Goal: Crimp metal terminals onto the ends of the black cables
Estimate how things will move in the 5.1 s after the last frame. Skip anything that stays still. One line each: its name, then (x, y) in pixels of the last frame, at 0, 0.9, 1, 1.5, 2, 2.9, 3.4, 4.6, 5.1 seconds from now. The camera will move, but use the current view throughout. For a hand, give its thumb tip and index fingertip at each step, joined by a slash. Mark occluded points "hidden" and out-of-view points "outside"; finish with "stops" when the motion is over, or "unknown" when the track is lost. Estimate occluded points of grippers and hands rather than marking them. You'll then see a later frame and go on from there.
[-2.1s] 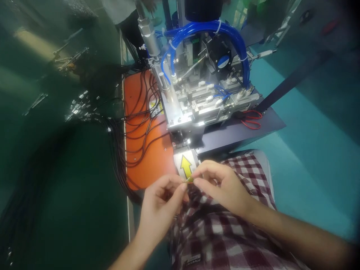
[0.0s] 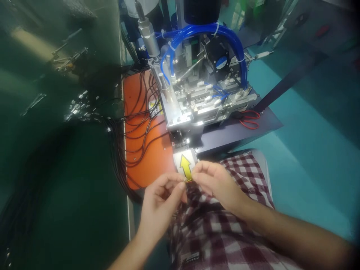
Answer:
black cable with stripped wire ends: (187, 180) (183, 152) (183, 147) (185, 136) stops
left hand: (185, 183)/(185, 183) (185, 153)/(182, 160) (186, 148)/(183, 155) (187, 137)/(185, 142) stops
right hand: (192, 176)/(197, 181) (188, 151)/(186, 152) (186, 148)/(186, 150) (189, 138)/(187, 139) (189, 137)/(187, 140) (189, 137)/(188, 140) (188, 137)/(187, 139) (190, 135)/(190, 140) (189, 135)/(190, 142)

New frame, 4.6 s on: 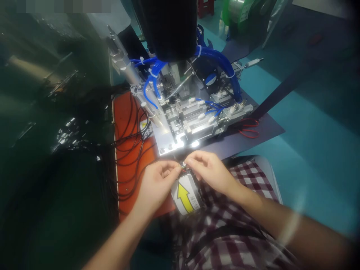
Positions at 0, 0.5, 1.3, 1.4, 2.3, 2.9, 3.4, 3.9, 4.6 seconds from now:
left hand: (184, 167)/(181, 171) (184, 167)/(182, 171) (183, 166)/(181, 170) (183, 166)/(181, 170) (184, 167)/(182, 170) (185, 167)/(182, 170) (185, 167)/(183, 171) (184, 170)/(183, 168) (170, 174)/(180, 168)
right hand: (186, 162)/(186, 168) (185, 162)/(186, 170) (184, 168)/(184, 169) (183, 169)/(184, 170) (183, 168)/(185, 170) (182, 169)/(184, 170) (185, 164)/(184, 166) (187, 162)/(189, 168) (185, 159)/(189, 167)

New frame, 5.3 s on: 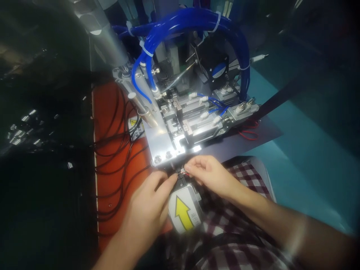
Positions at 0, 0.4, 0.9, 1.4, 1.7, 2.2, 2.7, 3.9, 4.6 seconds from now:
right hand: (184, 167)/(189, 175) (183, 165)/(190, 176) (183, 165)/(191, 174) (186, 170)/(189, 174) (185, 168)/(189, 173) (186, 174)/(190, 178) stops

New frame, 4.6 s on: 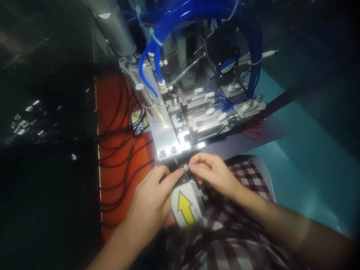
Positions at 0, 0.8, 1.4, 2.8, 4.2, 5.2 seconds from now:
left hand: (170, 181)/(182, 171) (167, 184)/(180, 172) (167, 186)/(181, 171) (165, 185)/(181, 171) (168, 184)/(182, 171) (166, 189)/(184, 170)

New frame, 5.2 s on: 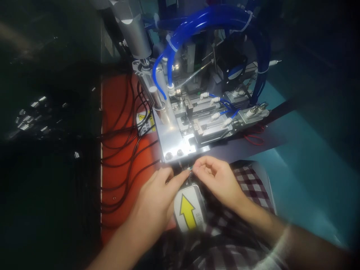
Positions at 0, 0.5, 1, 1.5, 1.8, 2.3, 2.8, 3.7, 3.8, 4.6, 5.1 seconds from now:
left hand: (168, 192)/(187, 172) (169, 191)/(186, 173) (169, 190)/(186, 172) (171, 187)/(184, 173) (170, 188)/(185, 173) (170, 186)/(184, 173) (172, 185)/(184, 173) (170, 187)/(184, 173) stops

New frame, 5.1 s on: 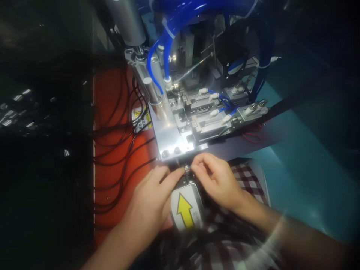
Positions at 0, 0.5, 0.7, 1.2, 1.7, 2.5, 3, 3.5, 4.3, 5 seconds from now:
black cable with stripped wire ends: (187, 169) (187, 170) (187, 169) (187, 169) (187, 168) (185, 169) (188, 169) (190, 168) (172, 176) (171, 176)
left hand: (167, 188)/(182, 171) (168, 184)/(181, 171) (167, 185)/(181, 172) (168, 183)/(181, 171) (168, 184)/(182, 171) (170, 183)/(181, 172) (169, 183)/(181, 171) (167, 183)/(184, 169) (144, 188)/(162, 180) (144, 188)/(161, 180)

